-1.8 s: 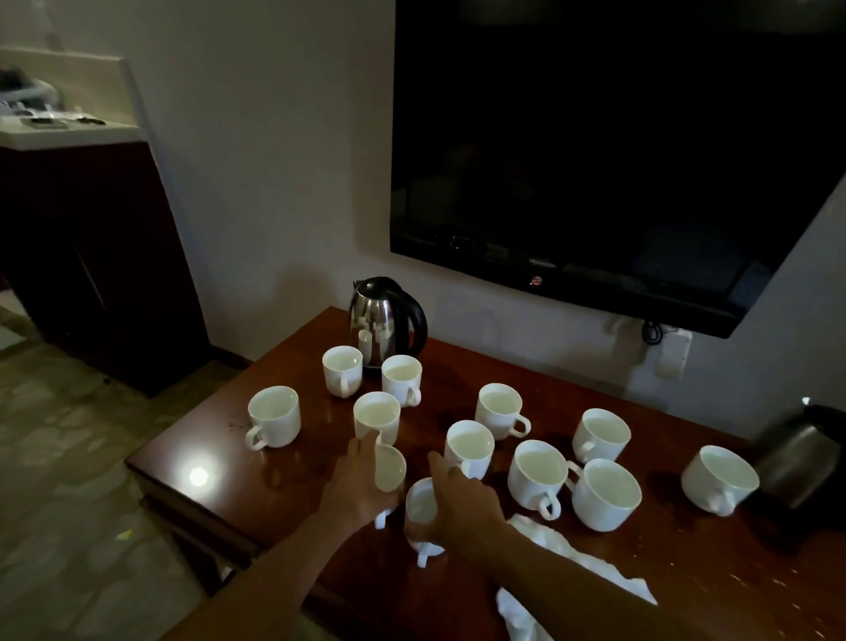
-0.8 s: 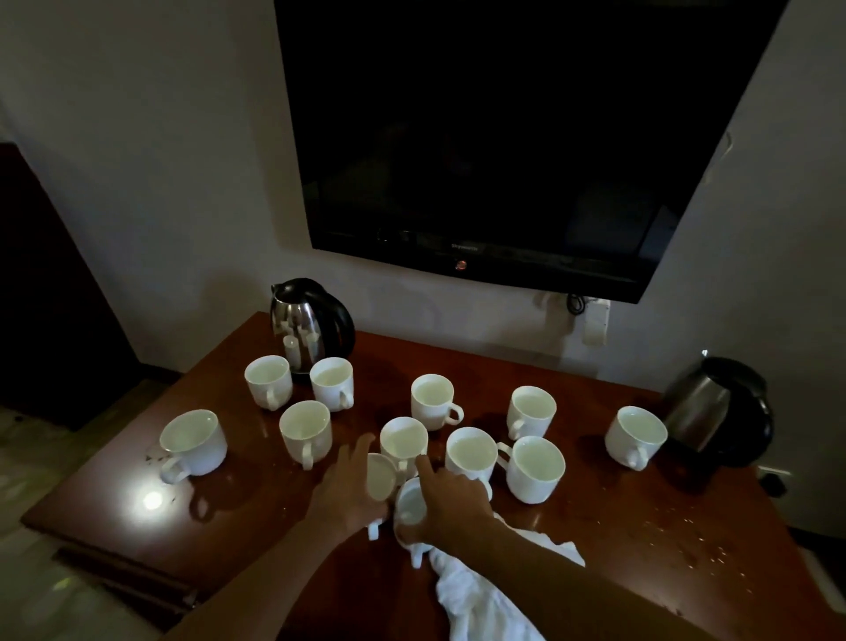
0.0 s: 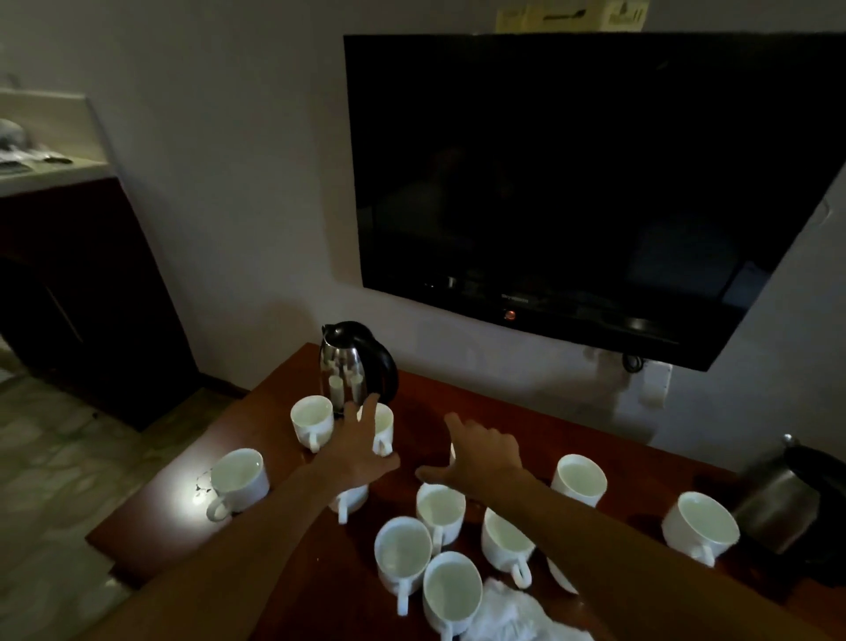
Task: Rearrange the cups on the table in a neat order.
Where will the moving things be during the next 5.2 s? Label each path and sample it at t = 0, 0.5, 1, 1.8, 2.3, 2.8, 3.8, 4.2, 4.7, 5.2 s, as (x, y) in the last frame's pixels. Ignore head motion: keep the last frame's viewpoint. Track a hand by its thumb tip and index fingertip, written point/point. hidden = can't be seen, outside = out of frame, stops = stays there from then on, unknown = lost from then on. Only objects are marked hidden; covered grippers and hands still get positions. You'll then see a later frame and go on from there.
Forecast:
shiny steel kettle with black handle: (350, 366) (350, 366) (345, 366) (382, 344) (649, 420) outside outside stops
left hand: (405, 457)/(373, 395) (338, 387)/(333, 327) (342, 364)/(362, 312) (381, 345)/(411, 296) (663, 433)/(719, 355) outside (762, 479)/(761, 431) (487, 369)/(488, 334) (286, 368)/(294, 340) (278, 436)/(273, 405)
right hand: (415, 465)/(448, 410) (367, 381)/(399, 352) (352, 352)/(383, 337) (398, 337)/(419, 333) (686, 424)/(716, 420) outside outside (547, 410)/(595, 379) (321, 389)/(361, 357) (293, 422)/(328, 390)

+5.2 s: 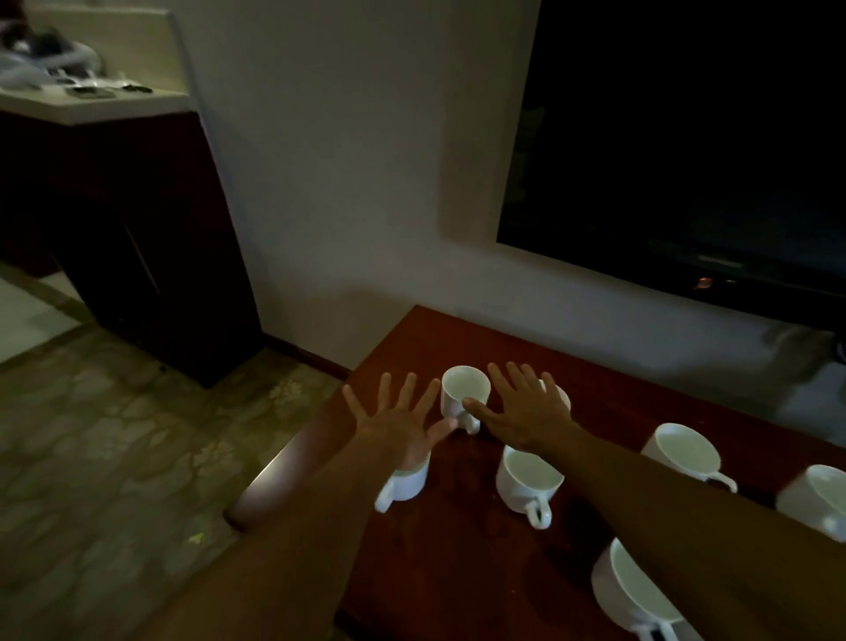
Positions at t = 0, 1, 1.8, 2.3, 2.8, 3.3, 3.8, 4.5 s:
white cup: (406, 474) (409, 451) (481, 370) (716, 402) outside outside outside outside
white cup: (465, 394) (458, 394) (561, 347) outside outside outside outside outside
left hand: (455, 414)/(434, 375) (438, 434)/(415, 423) (512, 357)/(489, 341) (790, 375)/(746, 353) outside outside outside outside
right hand: (467, 398)/(493, 360) (420, 392)/(443, 366) (519, 322)/(550, 308) outside outside outside outside outside

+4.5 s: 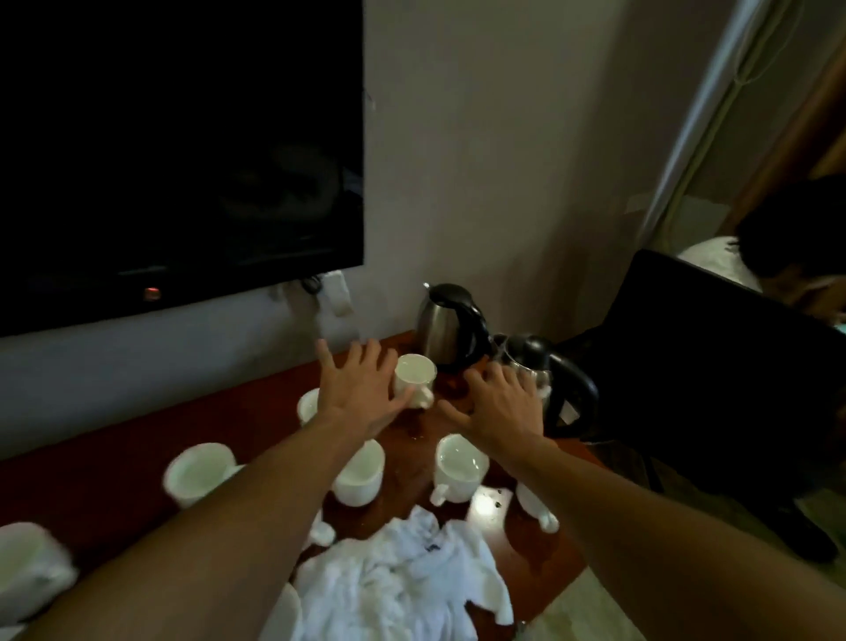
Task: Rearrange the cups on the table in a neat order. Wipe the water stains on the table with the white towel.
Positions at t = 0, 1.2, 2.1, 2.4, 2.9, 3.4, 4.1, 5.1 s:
white towel: (400, 582) (400, 582) (395, 580) (392, 577) (398, 579) (408, 595) (174, 611) outside
left hand: (412, 376)/(394, 339) (304, 606)/(267, 551) (410, 615)/(380, 570) (417, 603)/(377, 570) (400, 583)/(381, 580) (403, 574)/(385, 589) (142, 536)/(105, 533) outside
right hand: (439, 398)/(465, 376) (322, 569)/(331, 504) (414, 598)/(404, 529) (423, 594)/(407, 532) (414, 580)/(425, 549) (414, 582)/(429, 561) (181, 631)/(243, 467) outside

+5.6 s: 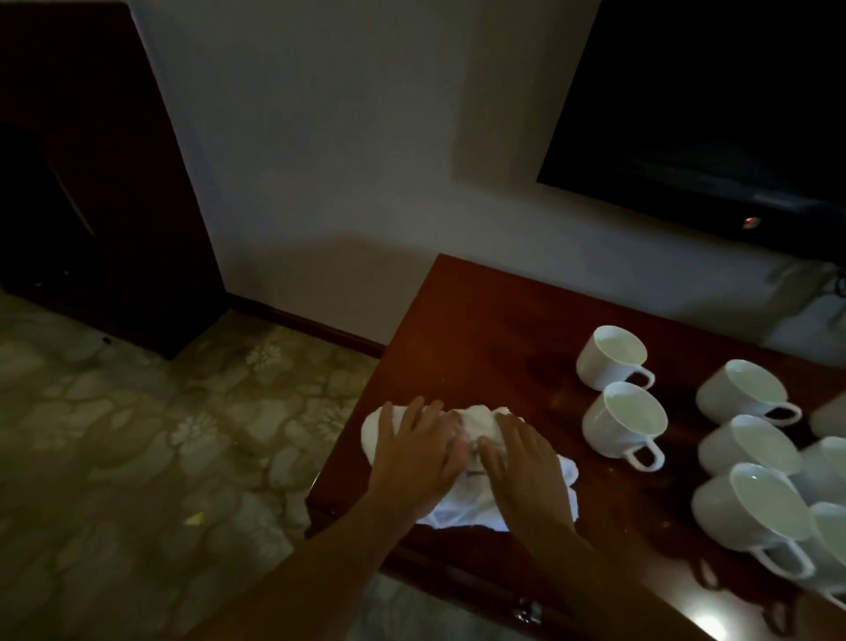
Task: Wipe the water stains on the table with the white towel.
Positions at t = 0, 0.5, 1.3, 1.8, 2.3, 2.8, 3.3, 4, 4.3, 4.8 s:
white towel: (469, 469) (471, 391) (491, 289) (480, 393) (483, 500) (494, 382) (511, 297) (490, 343) (478, 418) (486, 500)
left hand: (464, 440)/(453, 421) (470, 365)/(467, 346) (485, 275)/(480, 265) (473, 373)/(469, 351) (476, 468)/(475, 438) (487, 360)/(485, 343) (503, 280)/(502, 268) (481, 333)/(474, 310) (463, 409)/(454, 379) (468, 483)/(461, 446)
right hand: (481, 441)/(495, 414) (485, 368)/(499, 353) (496, 275)/(504, 272) (490, 378)/(504, 357) (499, 483)/(515, 447) (508, 364)/(526, 343) (516, 283)/(529, 276) (497, 324)/(510, 308) (488, 398)/(501, 372) (504, 482)/(513, 441)

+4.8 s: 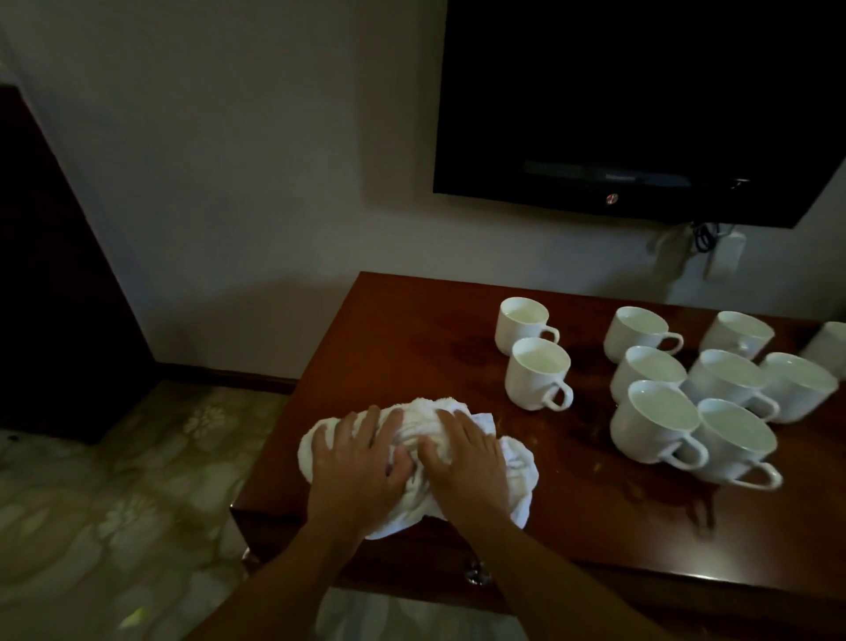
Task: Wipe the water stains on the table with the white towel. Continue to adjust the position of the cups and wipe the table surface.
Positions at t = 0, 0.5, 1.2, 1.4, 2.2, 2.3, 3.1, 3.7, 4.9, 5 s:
white cup: (522, 326) (522, 326) (522, 326) (522, 326) (518, 327) (509, 321) (391, 270) (378, 270) stops
white cup: (636, 336) (636, 336) (636, 336) (636, 336) (624, 328) (614, 324) (451, 270) (420, 274) stops
white towel: (416, 465) (540, 349) stops
left hand: (399, 456)/(391, 427) (428, 395)/(410, 373) (560, 290)/(532, 256) (581, 311)/(556, 276) (545, 314)/(528, 308) (537, 311)/(521, 303) (410, 269)/(413, 262) (396, 270)/(402, 260) (559, 287)/(565, 251) (588, 301)/(589, 263)
right hand: (428, 440)/(438, 409) (443, 403)/(455, 383) (601, 280)/(620, 258) (609, 299)/(630, 277) (600, 321)/(623, 309) (591, 315)/(614, 306) (432, 257)/(462, 261) (413, 263)/(442, 259) (581, 261)/(631, 283) (598, 299)/(646, 319)

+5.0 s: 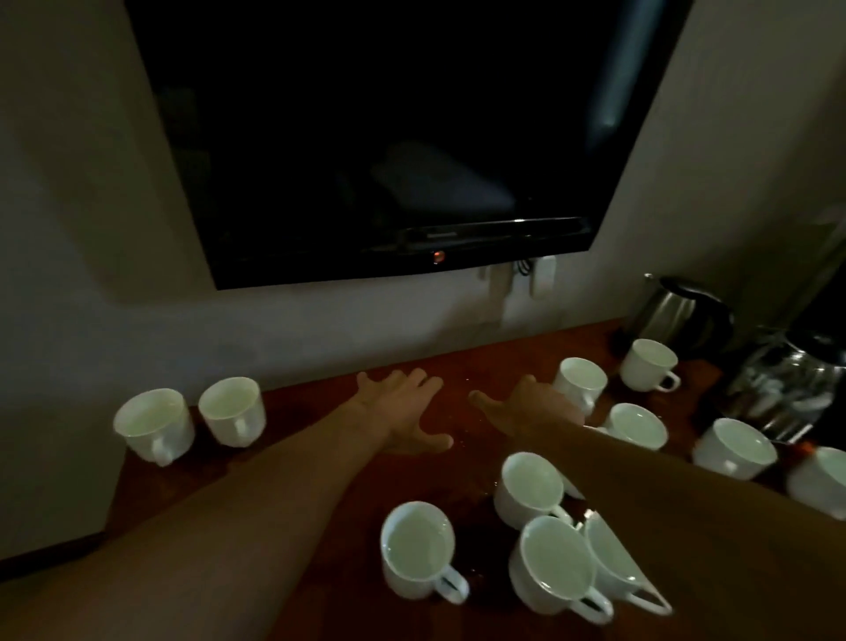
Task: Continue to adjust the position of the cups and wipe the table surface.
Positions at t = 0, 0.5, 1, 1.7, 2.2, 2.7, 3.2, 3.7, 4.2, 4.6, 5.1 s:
white cup: (553, 566) (553, 566) (553, 566) (553, 566) (553, 566) (553, 566) (553, 566) (553, 566) (553, 566) (535, 566) (356, 553)
white cup: (611, 558) (611, 558) (611, 558) (611, 558) (611, 558) (611, 558) (611, 558) (611, 558) (611, 558) (610, 560) (465, 530)
white cup: (418, 550) (418, 550) (401, 559) (169, 518) (158, 510) (149, 506) stops
white cup: (529, 489) (529, 489) (515, 487) (289, 476) (246, 484) stops
left hand: (451, 438)/(438, 372) (491, 568)/(452, 486) (435, 556)/(408, 508) (198, 512)/(191, 467) (186, 511)/(181, 469) (195, 482)/(185, 458) (473, 448)/(430, 383) (622, 539)/(548, 460) (597, 624)/(579, 512) (569, 611)/(555, 520) (376, 592)/(386, 503)
right hand: (457, 407)/(506, 406) (496, 464)/(544, 438) (489, 484)/(514, 446) (244, 467)/(301, 435) (202, 475)/(267, 435) (249, 416)/(291, 380) (471, 419)/(498, 372) (604, 476)/(627, 424) (595, 560)/(607, 486) (590, 568)/(591, 519) (435, 537)/(455, 485)

